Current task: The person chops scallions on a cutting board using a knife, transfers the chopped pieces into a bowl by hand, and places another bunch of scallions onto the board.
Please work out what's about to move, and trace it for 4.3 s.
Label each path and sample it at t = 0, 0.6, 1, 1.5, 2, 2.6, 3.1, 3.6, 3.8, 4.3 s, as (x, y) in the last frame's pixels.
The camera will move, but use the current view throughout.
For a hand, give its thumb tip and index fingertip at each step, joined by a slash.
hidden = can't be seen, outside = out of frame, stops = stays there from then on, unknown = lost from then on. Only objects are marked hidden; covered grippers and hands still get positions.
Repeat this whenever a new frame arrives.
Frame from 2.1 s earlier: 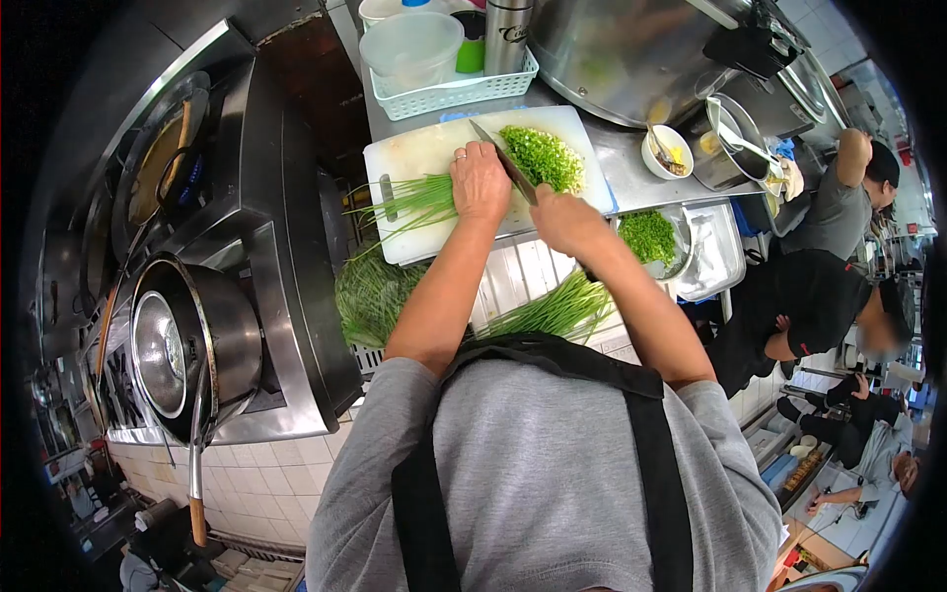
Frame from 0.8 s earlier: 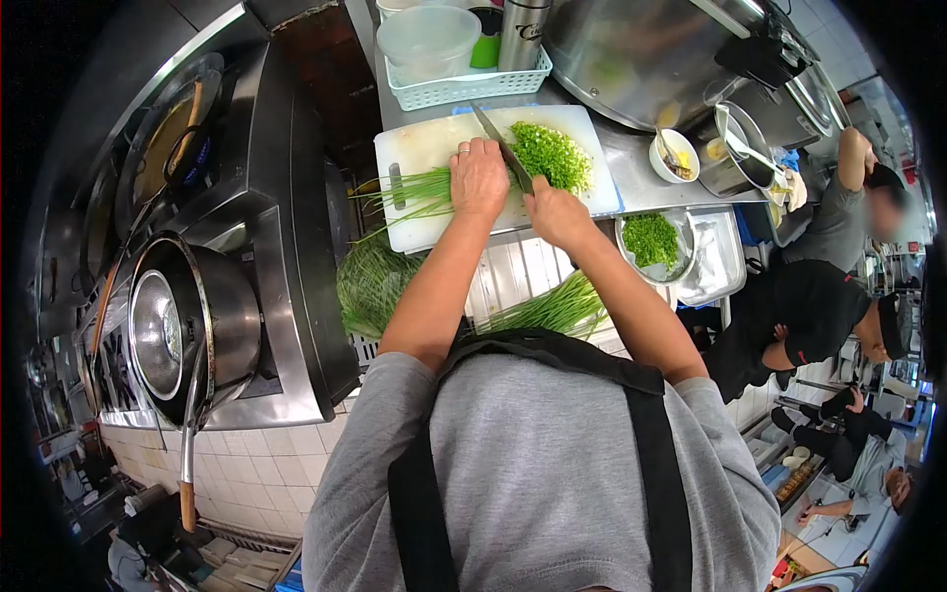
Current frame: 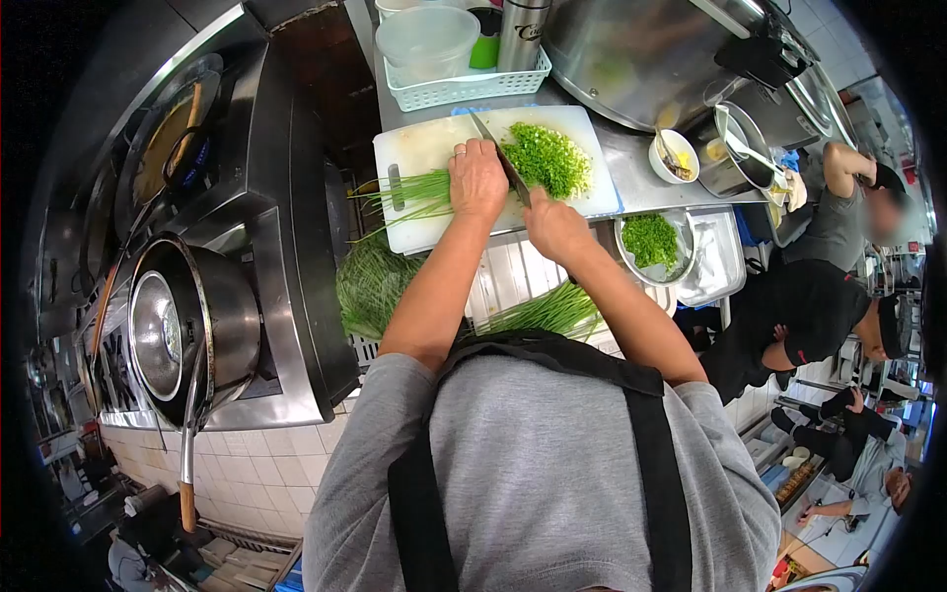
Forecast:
kitchen knife: (509, 170) (500, 157) (506, 173) (503, 175) (497, 173) (492, 163) (486, 163) (484, 165) (492, 175) (488, 176)
bunch of scallions: (440, 188) (436, 190) (429, 192) (430, 193) (430, 192) (430, 192) (419, 194) stops
left hand: (491, 160)/(488, 155) (488, 157)/(485, 153) (481, 160)/(477, 157) (480, 162)/(478, 158) (478, 163)/(477, 159) (477, 164)/(476, 159) (467, 163)/(463, 160) stops
right hand: (530, 211)/(540, 207) (515, 191)/(530, 187) (538, 210)/(538, 206) (530, 210)/(536, 207) (519, 212)/(529, 208) (515, 197)/(524, 193) (506, 194)/(516, 189) (514, 205)/(515, 200) (516, 202)/(524, 202) (511, 208)/(522, 206)

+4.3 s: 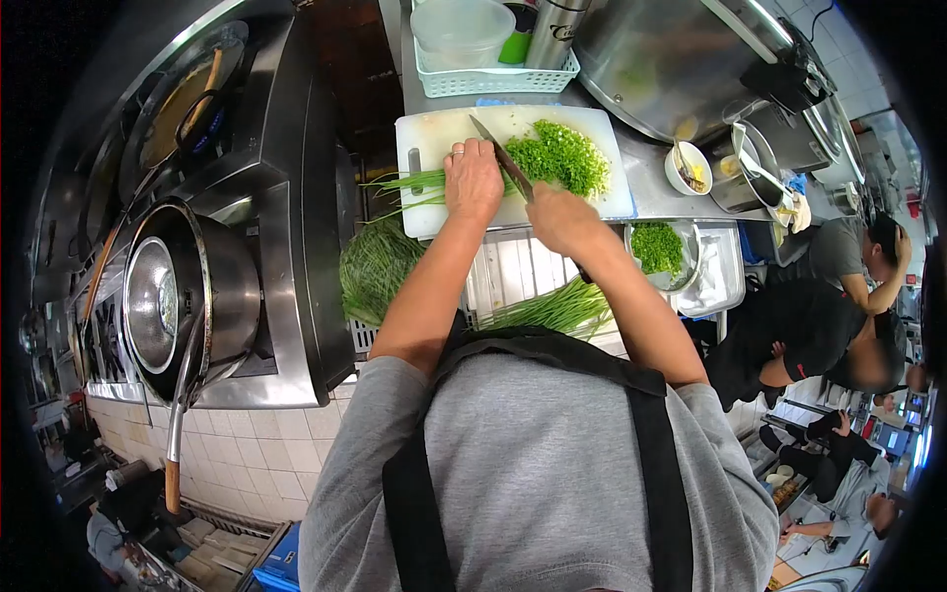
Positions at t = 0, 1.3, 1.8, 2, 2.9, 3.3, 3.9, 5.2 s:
kitchen knife: (512, 169) (544, 169) (543, 170) (533, 171) stops
bunch of scallions: (441, 182) (456, 181) (487, 180) (479, 182) (484, 183) (477, 181) (478, 181) (485, 179)
left hand: (489, 160)/(487, 155) (501, 157)/(499, 154) (492, 170)/(491, 161) (513, 205)/(507, 178) (479, 154)/(470, 150) (463, 167)/(456, 167) (462, 178)/(457, 180) (487, 180)/(484, 174)
right hand: (532, 202)/(542, 202) (558, 201)/(567, 200) (559, 207)/(569, 204) (550, 210)/(561, 206) stops

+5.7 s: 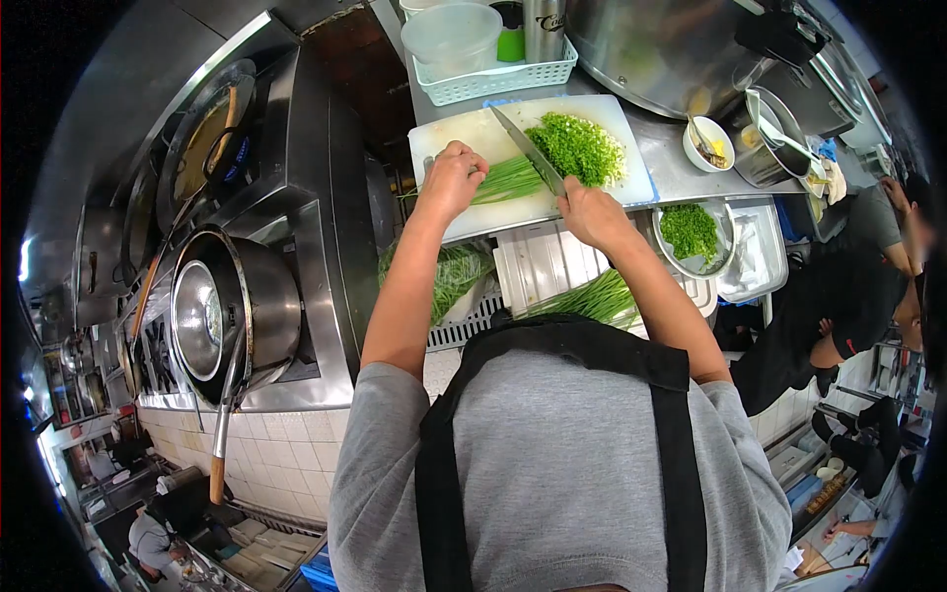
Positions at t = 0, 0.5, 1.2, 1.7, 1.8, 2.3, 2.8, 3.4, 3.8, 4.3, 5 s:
left hand: (480, 175)/(481, 169) (484, 173)/(485, 167) (486, 169)/(484, 170) (490, 166)/(487, 167) (490, 165)/(487, 167) (478, 164)/(476, 163) (469, 196)/(470, 190) (487, 190)/(489, 185) (489, 189)/(488, 187) (415, 162)/(408, 166) (523, 190)/(514, 164)

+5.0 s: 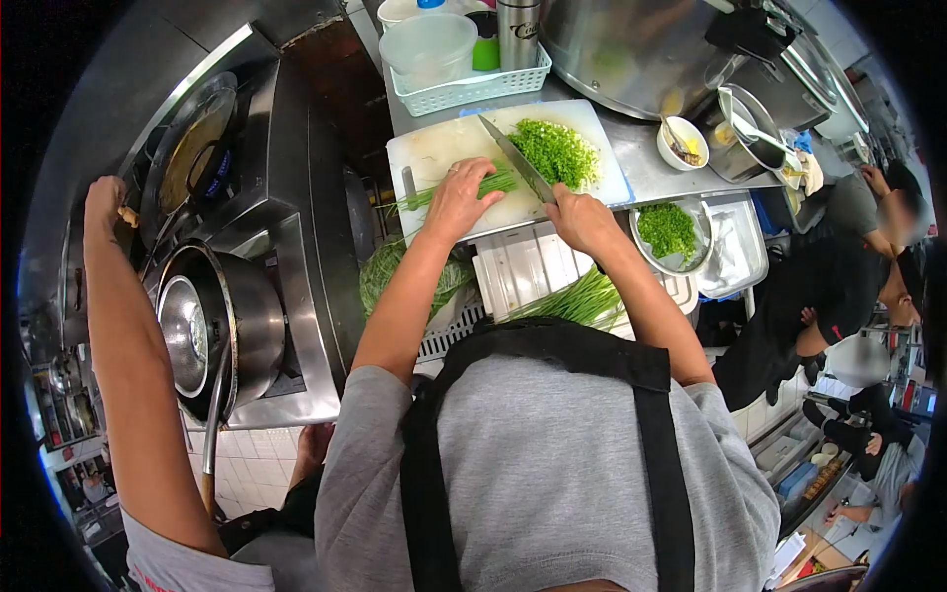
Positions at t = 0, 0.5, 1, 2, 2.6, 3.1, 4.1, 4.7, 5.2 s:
kitchen knife: (528, 173) (523, 173) (518, 169) (510, 178) (508, 175) (501, 172) (501, 179) (494, 176) (512, 174)
bunch of scallions: (466, 184) (470, 188) (461, 194) (456, 196) stops
left hand: (500, 196)/(490, 171) (504, 195)/(498, 180) (502, 191)/(498, 185) (500, 188)/(496, 186) (500, 189)/(496, 187) (492, 196)/(487, 183) (487, 192)/(484, 191) (486, 191)/(485, 190) (494, 191)/(493, 184)
right hand: (549, 208)/(563, 202) (544, 210)/(559, 205) (541, 200)/(553, 196) (534, 214)/(550, 208) (532, 208)/(546, 204) (522, 205)/(536, 199) (523, 210)/(538, 204) (516, 208)/(531, 204) (530, 202)/(542, 198)

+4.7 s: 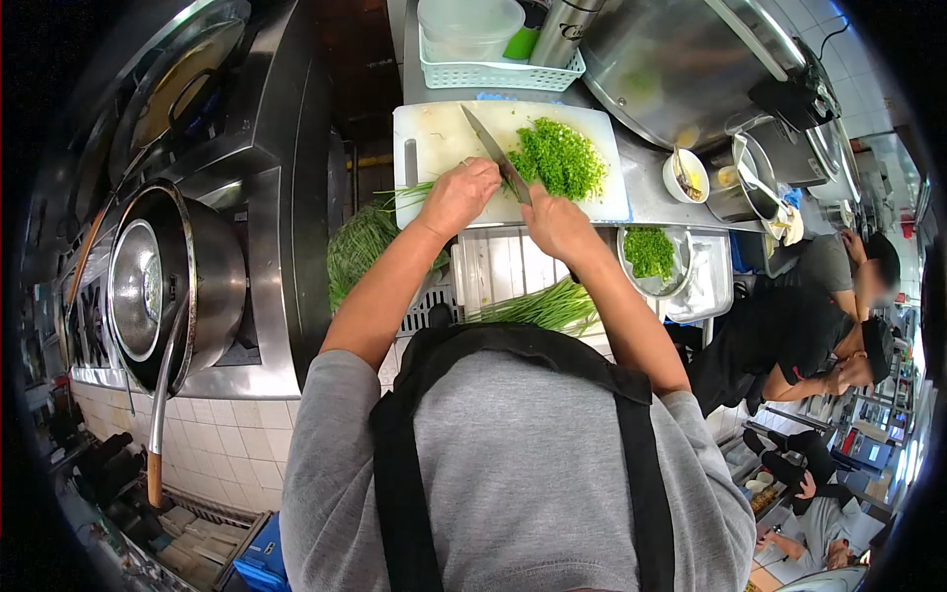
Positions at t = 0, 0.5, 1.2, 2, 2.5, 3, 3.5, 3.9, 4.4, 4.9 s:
kitchen knife: (507, 170) (524, 171) (539, 173) (521, 168) (521, 166) (517, 171) (519, 172) (510, 170) (512, 172) (502, 171)
bunch of scallions: (451, 186) (458, 184) (472, 180) (470, 180) (473, 182) (465, 183) (465, 182) (463, 184) stops
right hand: (525, 208)/(539, 206) (538, 205)/(548, 202) (558, 207)/(565, 206) (541, 208)/(552, 206) (534, 204)/(547, 204) (537, 207)/(543, 206) (534, 208)/(546, 206) (528, 207)/(541, 205) (531, 209)/(541, 207) (519, 211)/(531, 208)

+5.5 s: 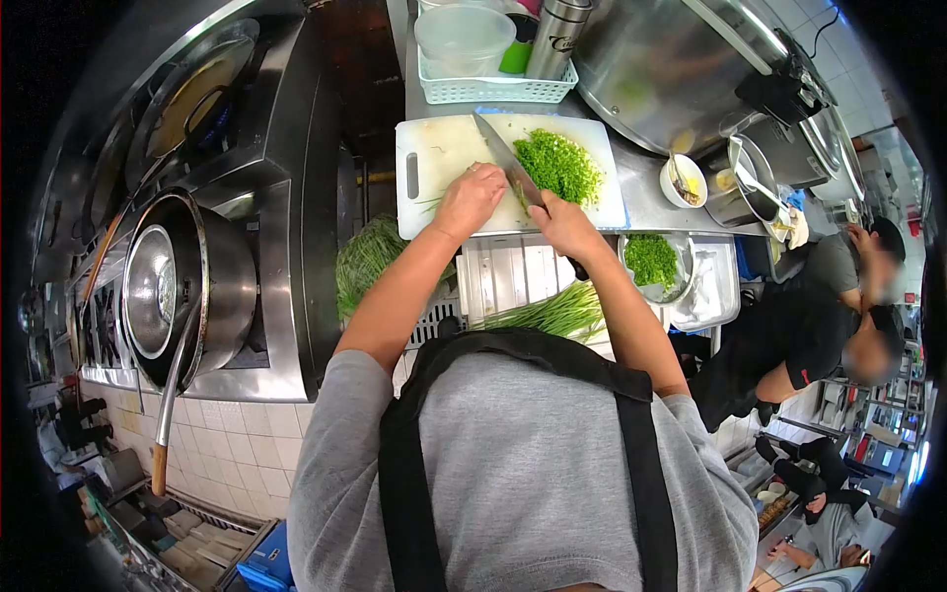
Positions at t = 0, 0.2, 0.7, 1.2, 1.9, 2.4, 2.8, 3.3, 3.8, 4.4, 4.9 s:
kitchen knife: (518, 175) (518, 177) (515, 179) (509, 174) (507, 176) (501, 173) (499, 173) (495, 182) (493, 177) (491, 180) (483, 178)
left hand: (501, 192)/(501, 187) (504, 191)/(503, 181) (496, 190)/(495, 188) (496, 190)/(495, 188) (495, 189)/(495, 186) (485, 192)/(483, 186) (485, 190)/(485, 187) (485, 191)/(485, 188) (481, 191)/(481, 184) (474, 194)/(474, 190) (474, 195)/(474, 191)
right hand: (529, 210)/(538, 208) (537, 213)/(547, 210) (538, 215)/(544, 214) (529, 211)/(540, 210) (525, 212)/(538, 211) (520, 209)/(532, 208) (520, 211)/(531, 211) (514, 218)/(526, 216) (509, 214)/(522, 213) (514, 215)/(524, 214) (506, 216)/(517, 214)

